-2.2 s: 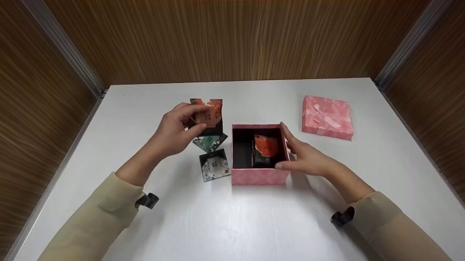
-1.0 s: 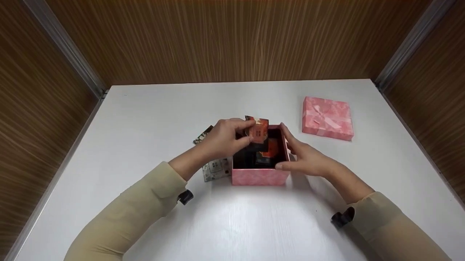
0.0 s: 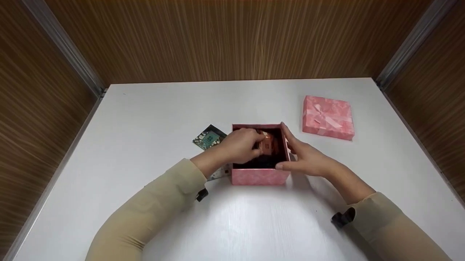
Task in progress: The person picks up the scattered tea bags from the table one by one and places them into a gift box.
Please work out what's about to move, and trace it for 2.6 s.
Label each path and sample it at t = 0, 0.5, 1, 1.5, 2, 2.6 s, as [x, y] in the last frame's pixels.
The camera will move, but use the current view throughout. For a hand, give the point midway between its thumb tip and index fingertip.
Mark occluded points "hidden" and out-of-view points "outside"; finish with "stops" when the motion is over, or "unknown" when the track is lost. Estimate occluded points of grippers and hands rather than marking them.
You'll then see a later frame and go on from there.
left hand: [264, 149] [263, 151] [266, 152] [270, 140] [231, 113] [207, 124]

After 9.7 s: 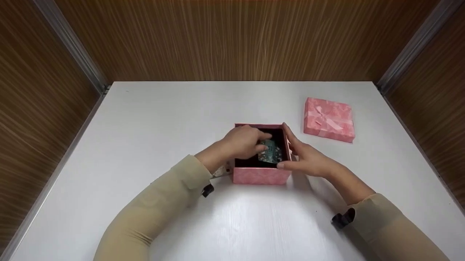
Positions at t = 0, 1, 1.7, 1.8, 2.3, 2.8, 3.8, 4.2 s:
white and black tea bag: [222, 171] [222, 171] [219, 163] [219, 163] [219, 161] [218, 158] [210, 137] [220, 125]
left hand: [274, 141] [223, 142] [219, 159] [219, 158] [219, 156] [219, 154] [211, 136] [215, 120]

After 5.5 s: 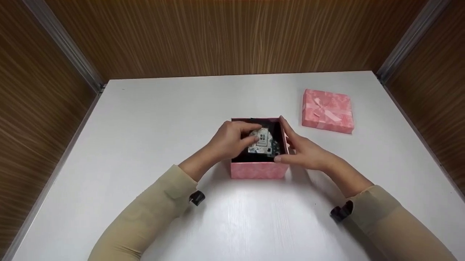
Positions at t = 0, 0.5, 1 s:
left hand: [264, 132] [269, 135] [267, 141]

